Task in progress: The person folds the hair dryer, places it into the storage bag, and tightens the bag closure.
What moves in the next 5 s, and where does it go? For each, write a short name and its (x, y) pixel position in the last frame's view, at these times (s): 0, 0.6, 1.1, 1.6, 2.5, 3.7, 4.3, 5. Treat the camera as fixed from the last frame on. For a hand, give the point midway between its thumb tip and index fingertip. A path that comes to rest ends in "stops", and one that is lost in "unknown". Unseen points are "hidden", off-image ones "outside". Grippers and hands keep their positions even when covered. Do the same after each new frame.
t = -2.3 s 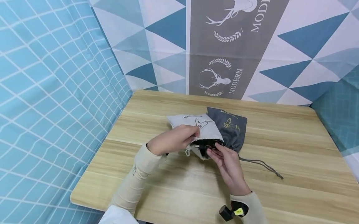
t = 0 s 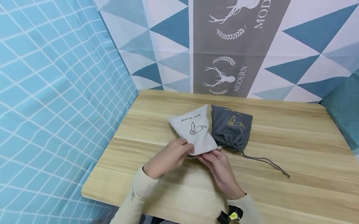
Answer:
left hand: (187, 153) (187, 163) (174, 163) (173, 161) (172, 161) (158, 146) (151, 143) (140, 138)
right hand: (201, 151) (211, 158) (209, 157) (213, 152) (206, 163) (229, 138) (238, 135) (244, 140)

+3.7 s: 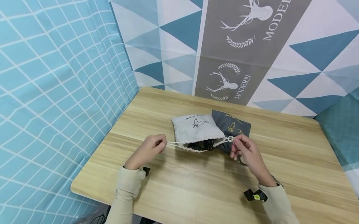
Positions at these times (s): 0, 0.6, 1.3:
left hand: (159, 146) (153, 142) (141, 137)
right hand: (232, 143) (240, 141) (246, 147)

